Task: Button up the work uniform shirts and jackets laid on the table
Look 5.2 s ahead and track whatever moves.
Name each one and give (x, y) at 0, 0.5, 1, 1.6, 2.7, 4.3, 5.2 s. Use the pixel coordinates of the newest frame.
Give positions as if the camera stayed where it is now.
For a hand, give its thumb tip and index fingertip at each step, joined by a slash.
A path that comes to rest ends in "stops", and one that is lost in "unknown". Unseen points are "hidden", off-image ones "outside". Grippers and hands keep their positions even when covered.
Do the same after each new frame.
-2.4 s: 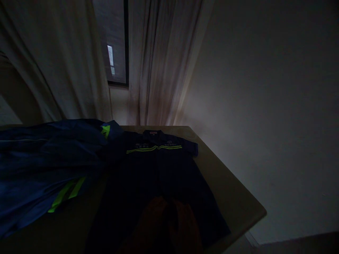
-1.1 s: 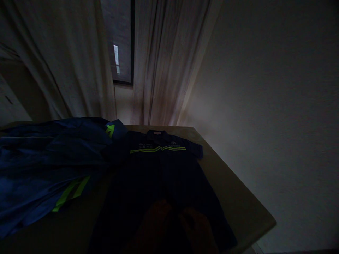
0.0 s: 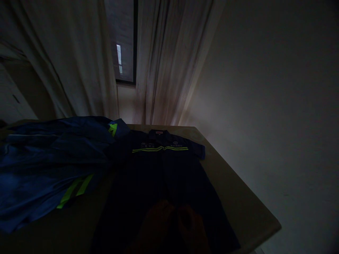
dark navy short-sleeved work shirt: (164, 183) (165, 184) (164, 183) (164, 184) (166, 197) (163, 192) (164, 185)
left hand: (166, 215)/(174, 216) (168, 211)/(175, 215) (170, 210)/(173, 202) (167, 208)/(172, 208) (162, 194)/(164, 187) (140, 149)/(141, 145) (130, 153)/(135, 153)
right hand: (177, 214)/(176, 216) (177, 213)/(176, 214) (174, 213)/(174, 215) (180, 207)/(177, 204) (171, 171)/(171, 163) (181, 155)/(181, 148) (195, 160)/(192, 156)

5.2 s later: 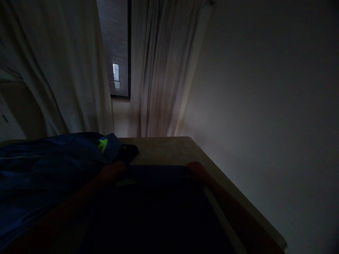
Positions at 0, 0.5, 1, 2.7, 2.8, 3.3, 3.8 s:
dark navy short-sleeved work shirt: (156, 205) (152, 215) (155, 222) (158, 222) (158, 224) (150, 216) (153, 211)
left hand: (120, 170)/(126, 170) (112, 171)/(113, 164) (125, 182)/(131, 177) (113, 218)/(115, 218) (119, 202)/(122, 198) (117, 174)/(118, 172) (177, 187)/(175, 174)
right hand: (190, 173)/(187, 169) (148, 190)/(147, 174) (153, 181)/(145, 179) (149, 175)/(147, 170) (145, 178)/(145, 170) (188, 168)/(193, 162) (188, 164)/(191, 161)

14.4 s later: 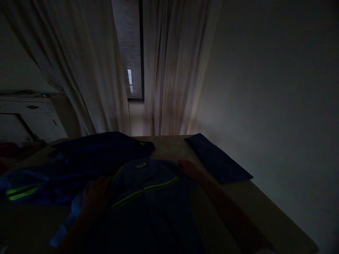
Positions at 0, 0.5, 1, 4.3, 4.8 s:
lighter blue short-sleeved work shirt: (146, 215) (164, 200) (159, 201) hidden (168, 212)
left hand: (108, 188)/(111, 181) (127, 154)/(122, 149) (113, 150)/(112, 148) unknown
right hand: (179, 168)/(179, 166) (196, 156)/(195, 151) (184, 213)/(183, 196) unknown

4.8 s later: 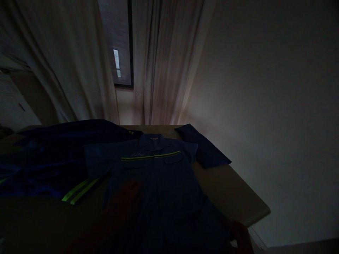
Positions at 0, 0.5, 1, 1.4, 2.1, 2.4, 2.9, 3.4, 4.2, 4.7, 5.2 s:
lighter blue short-sleeved work shirt: (156, 194) (158, 182) (151, 176) (149, 179) (151, 176) (151, 176) (151, 179) (151, 179) (150, 182) stops

